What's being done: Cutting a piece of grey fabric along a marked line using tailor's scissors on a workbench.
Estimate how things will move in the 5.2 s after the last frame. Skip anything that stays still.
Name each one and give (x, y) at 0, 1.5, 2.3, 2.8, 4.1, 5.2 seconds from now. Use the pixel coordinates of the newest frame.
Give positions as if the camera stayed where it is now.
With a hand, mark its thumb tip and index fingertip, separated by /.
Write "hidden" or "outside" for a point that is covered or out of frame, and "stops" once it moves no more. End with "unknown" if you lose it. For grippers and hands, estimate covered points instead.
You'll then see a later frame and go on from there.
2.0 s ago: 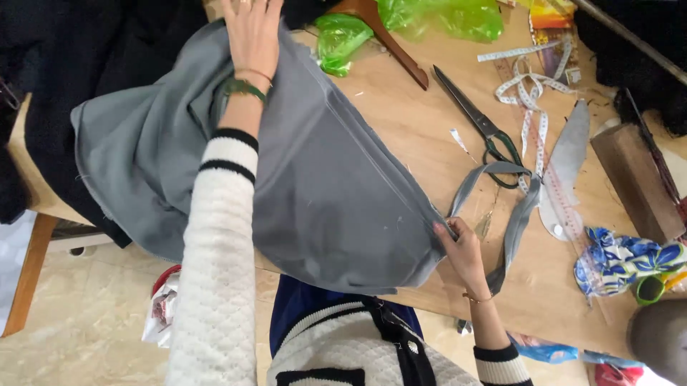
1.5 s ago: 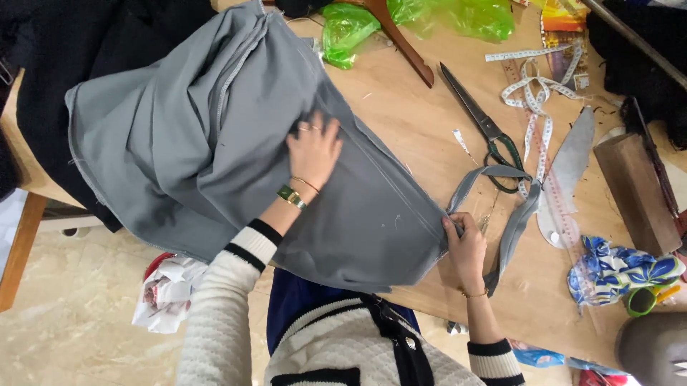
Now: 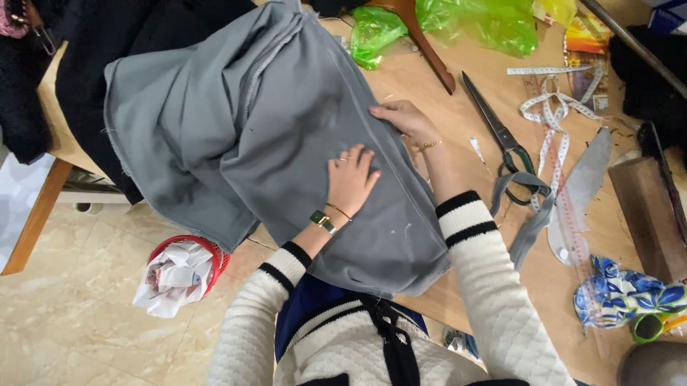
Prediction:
large tailor's scissors: (507, 142) (507, 142) (507, 142) (507, 140) (533, 366) (494, 341)
grey fabric strip: (539, 195) (539, 195) (520, 245) stops
left hand: (379, 174)/(372, 154) (415, 267)/(411, 245) (419, 304)/(440, 279) (429, 300)/(439, 284) (429, 279)/(427, 279) (419, 286)/(426, 275)
right hand: (366, 112)/(367, 111) (446, 255)/(459, 241) (535, 242)/(531, 225) (510, 170)/(525, 138) (544, 383)/(524, 352) (507, 366)/(481, 329)

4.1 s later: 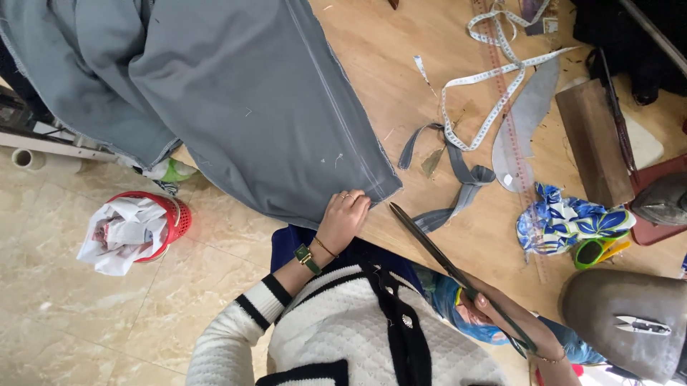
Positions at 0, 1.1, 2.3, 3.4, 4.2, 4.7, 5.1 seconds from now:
large tailor's scissors: (464, 279) (420, 247) (400, 219) (378, 183) (370, 167) (359, 153) (350, 129)
left hand: (368, 202)/(367, 203) (360, 212)/(367, 200) (359, 212)/(355, 205) (360, 224)/(356, 210) (343, 131)/(345, 121) (321, 70)/(320, 36) (320, 67)/(321, 31)
right hand: (475, 296)/(461, 273) (433, 271)/(416, 247) (405, 243)/(400, 225) (387, 198)/(380, 215) (376, 182)/(374, 202) (366, 173)/(371, 192) (357, 152)/(361, 169)

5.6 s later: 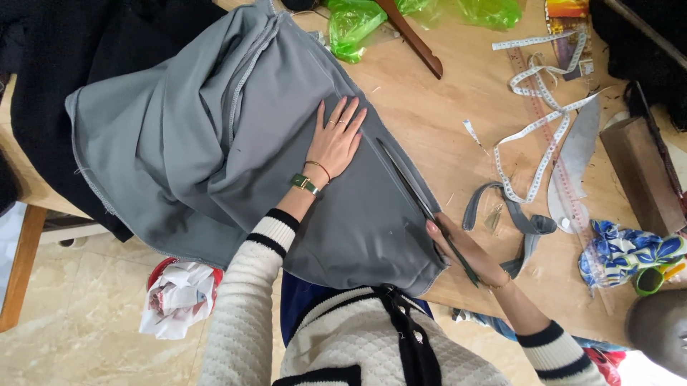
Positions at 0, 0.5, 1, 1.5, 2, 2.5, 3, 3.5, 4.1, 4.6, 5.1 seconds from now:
grey fabric garment: (252, 150) (252, 150) (252, 150) (251, 154) (267, 191) (266, 188) (280, 197) (279, 196) (273, 199) (264, 199) (212, 233)
large tailor's scissors: (427, 212) (418, 200) (410, 185) (442, 202) (520, 205) stops
left hand: (361, 133)/(367, 109) (352, 129)/(356, 102) (347, 130)/(349, 101) (356, 139)/(351, 107) (411, 234)/(405, 197) (361, 122)/(349, 106) (351, 149)/(348, 146) (369, 134)/(367, 114) (360, 151)/(336, 150) (319, 149)/(322, 145) (147, 315)/(113, 309)
right hand: (425, 224)/(423, 232) (420, 207)/(419, 220) (405, 191)/(410, 199) (429, 228)/(454, 211) (508, 232)/(535, 211) (500, 224)/(521, 205) (367, 129)/(353, 117) (397, 151)/(370, 169) (398, 196)/(397, 191) (385, 224)/(388, 220) (355, 312)/(349, 307)

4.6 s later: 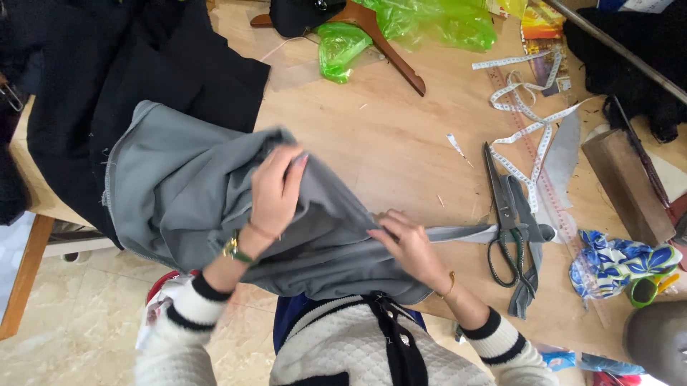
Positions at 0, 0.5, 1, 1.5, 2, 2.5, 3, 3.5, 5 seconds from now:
grey fabric garment: (258, 209) (208, 242) (277, 195) (268, 174) stops
large tailor's scissors: (502, 217) (502, 217) (502, 217) (502, 217) (502, 217) (502, 217) (502, 217) (504, 216) (435, 259)
grey fabric hem strip: (456, 234) (427, 264) (419, 215) (427, 200) (440, 226) stops
left hand: (305, 158)/(307, 155) (137, 309)/(105, 301) (359, 85)/(364, 87) (399, 106)/(400, 96) (375, 127)/(387, 111) (396, 139)/(393, 103) (386, 190)/(393, 164) (394, 166)/(388, 120) (392, 154)/(382, 98)
right hand: (369, 229)/(373, 226) (337, 313)/(333, 309) (425, 228)/(424, 234) (430, 203)/(440, 187) (355, 199)/(361, 166) (376, 264)/(378, 226) (478, 246)/(491, 231) (502, 268)/(524, 242) (440, 287)/(440, 262)

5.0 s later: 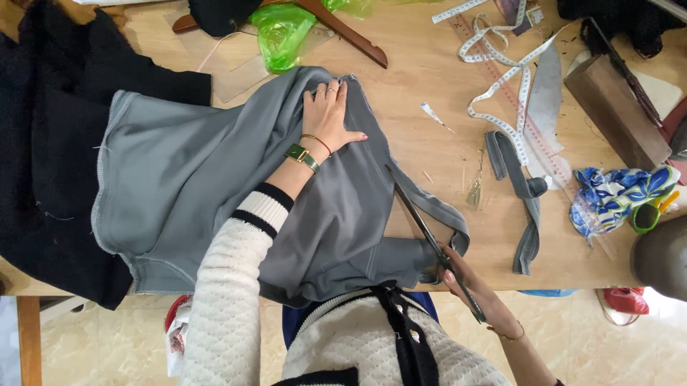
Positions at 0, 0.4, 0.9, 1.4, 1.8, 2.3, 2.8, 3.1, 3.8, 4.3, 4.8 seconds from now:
large tailor's scissors: (434, 244) (435, 245) (423, 233) (422, 231) (412, 214) (407, 206) (396, 178) (397, 180) (391, 164) (391, 163) (389, 154)
left hand: (367, 139)/(343, 81) (371, 136)/(343, 82) (364, 129)/(343, 82) (357, 123)/(343, 84) (347, 111)/(343, 85) (346, 113)/(342, 85) stops
right hand: (445, 273)/(440, 244) (444, 273)/(440, 243) (427, 258)/(428, 232) (424, 250)/(422, 233) (411, 232)/(414, 218) (403, 215)/(402, 209) (390, 190)/(394, 192) (393, 187)/(393, 196) (392, 176)/(392, 188) (390, 170)/(392, 190) (388, 163)/(390, 176)

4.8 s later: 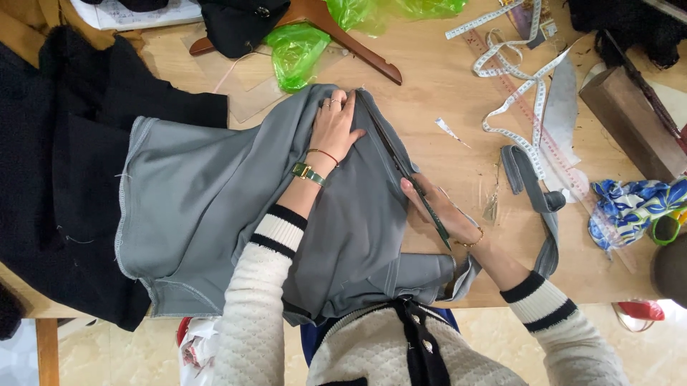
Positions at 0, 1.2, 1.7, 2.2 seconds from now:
large tailor's scissors: (405, 172) (411, 174) (405, 166) (450, 178)
grey fabric hem strip: (438, 193) (438, 193) (438, 193) (468, 180)
left hand: (363, 134)/(352, 94) (362, 134)/(353, 94) (361, 134)/(352, 94) (340, 154)/(321, 95)
right hand: (405, 181)/(406, 193) (405, 175)/(407, 187) (399, 172)/(402, 190) (439, 203)/(463, 178)

